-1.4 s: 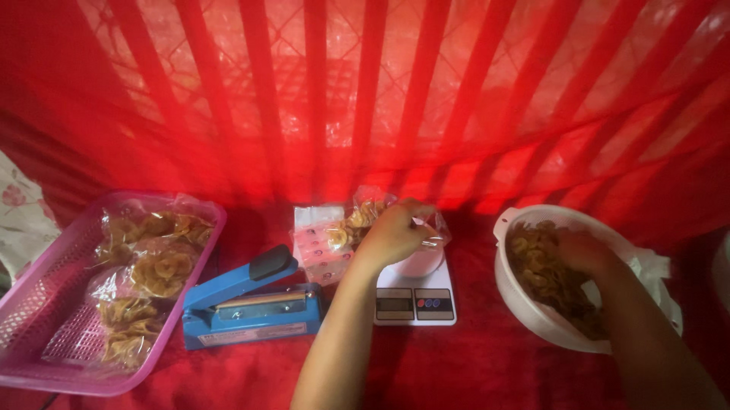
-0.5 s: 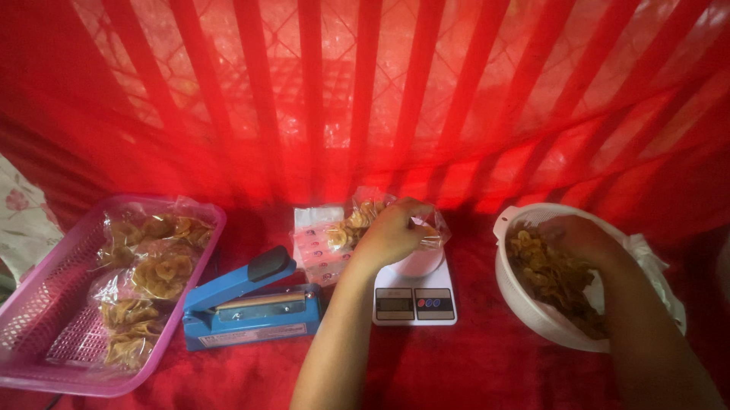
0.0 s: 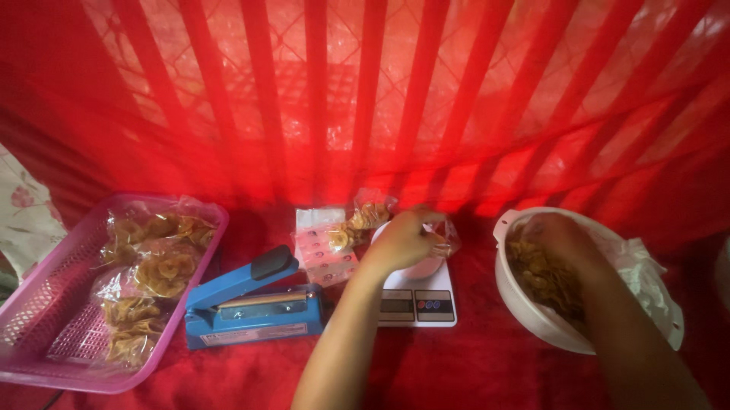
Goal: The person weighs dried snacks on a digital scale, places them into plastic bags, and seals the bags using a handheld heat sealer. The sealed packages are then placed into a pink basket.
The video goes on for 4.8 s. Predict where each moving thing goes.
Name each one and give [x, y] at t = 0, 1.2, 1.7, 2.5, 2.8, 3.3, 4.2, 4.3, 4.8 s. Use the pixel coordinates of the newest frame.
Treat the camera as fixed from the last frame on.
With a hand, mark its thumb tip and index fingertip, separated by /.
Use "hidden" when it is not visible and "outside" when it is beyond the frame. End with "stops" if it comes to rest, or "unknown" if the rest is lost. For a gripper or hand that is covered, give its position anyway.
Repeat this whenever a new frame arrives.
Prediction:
left hand: [441, 240]/[447, 223] [447, 241]/[448, 219] [455, 252]/[455, 222] [443, 234]/[443, 210] [444, 233]/[442, 208] [447, 236]/[446, 215] [447, 241]/[451, 227] [448, 238]/[449, 217] [447, 238]/[449, 220]
right hand: [523, 232]/[521, 231] [543, 241]/[539, 236] [535, 225]/[526, 221] [529, 248]/[527, 242] [568, 247]/[567, 243] [566, 253]/[560, 248] [541, 244]/[536, 239] stops

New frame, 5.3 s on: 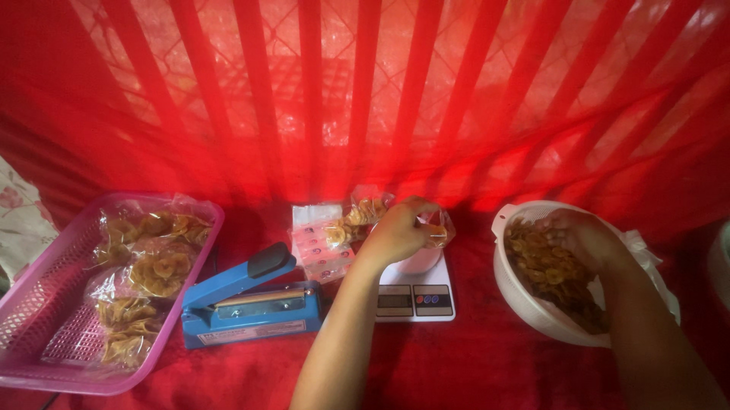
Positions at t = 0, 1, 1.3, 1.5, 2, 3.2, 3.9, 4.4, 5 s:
left hand: [440, 236]/[443, 213] [442, 238]/[446, 222] [440, 237]/[440, 229] [438, 234]/[440, 221] [431, 230]/[436, 207] [433, 232]/[440, 210] [433, 237]/[439, 218] [428, 229]/[438, 214] [419, 223]/[434, 211]
right hand: [546, 218]/[542, 222] [480, 220]/[470, 206] [478, 208]/[470, 197] [546, 205]/[544, 200] [562, 247]/[553, 239] [557, 252]/[558, 250] [478, 215]/[478, 209] [433, 212]/[422, 202] [453, 231]/[447, 235]

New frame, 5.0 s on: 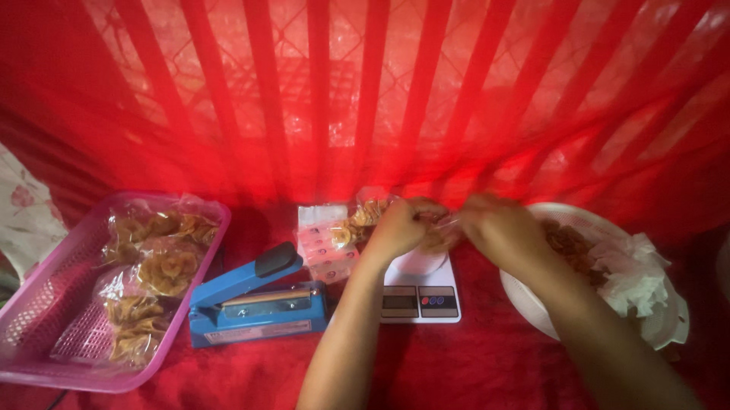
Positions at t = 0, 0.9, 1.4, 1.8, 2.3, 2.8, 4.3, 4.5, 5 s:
left hand: [429, 225]/[444, 214] [424, 220]/[438, 206] [425, 216]/[438, 202] [430, 222]/[443, 208] [443, 233]/[447, 224] [430, 224]/[444, 208] stops
right hand: [463, 233]/[457, 237] [552, 265]/[550, 244] [576, 237]/[571, 240] [562, 235]/[558, 234] [457, 228]/[448, 216] [568, 254]/[573, 249] [574, 252]/[571, 245] [569, 253]/[567, 245] [582, 240]/[572, 240]

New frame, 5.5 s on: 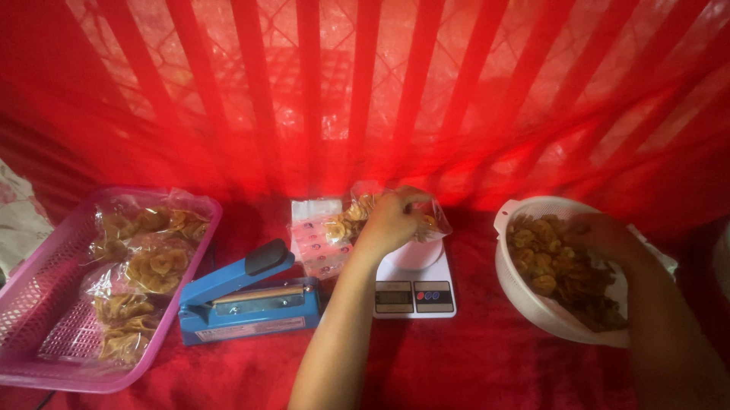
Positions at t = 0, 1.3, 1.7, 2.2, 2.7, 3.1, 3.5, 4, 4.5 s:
clear plastic snack bag: [431, 222] [436, 231] [431, 230] [427, 222] [431, 223] [429, 225] [424, 227] [415, 231] [416, 213]
left hand: [421, 218]/[432, 198] [429, 224]/[435, 205] [422, 217]/[433, 208] [416, 212]/[431, 199] [419, 212]/[432, 199] [420, 215]/[435, 200] [420, 210]/[432, 206] [399, 215]/[420, 210] [417, 221]/[422, 207]
right hand: [565, 239]/[562, 233] [508, 205]/[507, 205] [438, 210]/[433, 201] [512, 180]/[512, 178] [559, 235]/[557, 226] [527, 211]/[522, 203] [441, 209]/[430, 200] [443, 230]/[447, 230] [434, 225]/[427, 216]

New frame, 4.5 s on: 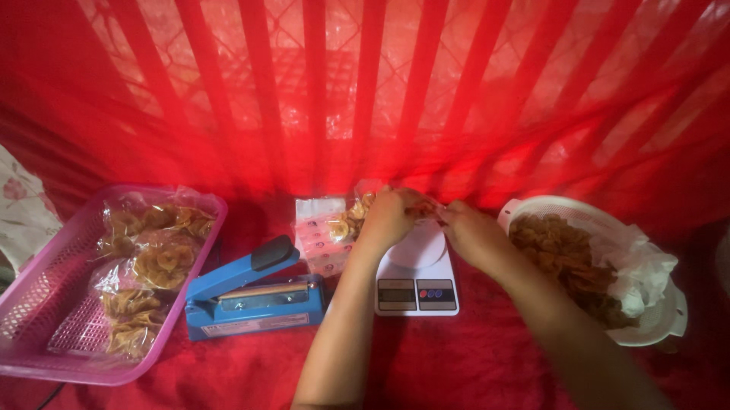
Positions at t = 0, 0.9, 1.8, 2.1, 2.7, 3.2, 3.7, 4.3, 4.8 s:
clear plastic snack bag: [425, 213] [424, 234] [423, 238] [436, 235] [426, 220] [423, 240] [422, 238] [422, 236] [427, 243]
left hand: [426, 221]/[431, 208] [414, 232]/[429, 237] [424, 229]/[427, 229] [424, 224]/[436, 212] [416, 220]/[433, 211] [416, 241]/[423, 242] [417, 248]/[423, 246] [403, 238]/[408, 229] [411, 230]/[407, 221]
right hand: [444, 226]/[437, 216] [492, 224]/[488, 218] [557, 237]/[554, 234] [515, 222]/[506, 212] [455, 215]/[454, 204] [498, 213]/[499, 203] [545, 203]/[545, 197] [437, 252]/[431, 239] [449, 228]/[461, 231]

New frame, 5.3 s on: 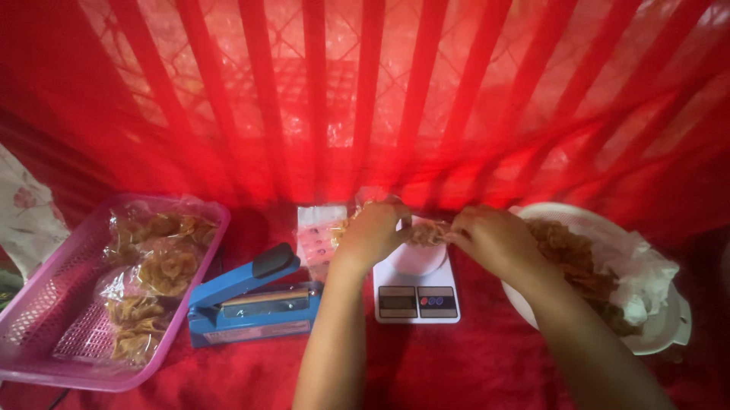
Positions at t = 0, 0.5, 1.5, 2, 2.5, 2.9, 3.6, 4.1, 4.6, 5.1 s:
clear plastic snack bag: [425, 233] [429, 206] [451, 196] [464, 202] [462, 202] [465, 203] [444, 205] [438, 209] [442, 211] [431, 215]
left hand: [411, 232]/[407, 224] [415, 188]/[403, 155] [427, 183]/[438, 178] [454, 211]/[451, 181] [459, 219]/[466, 200] [456, 205]/[464, 200] [421, 180]/[436, 184] [416, 181]/[429, 188] [423, 186]/[430, 188] [416, 185]/[420, 191]
right hand: [454, 235]/[459, 234] [444, 190]/[441, 177] [476, 188]/[473, 184] [490, 184]/[482, 185] [479, 194]/[478, 190] [489, 187]/[481, 189] [468, 189]/[462, 187] [479, 183]/[470, 189] [472, 186]/[458, 191] [463, 189]/[448, 191]

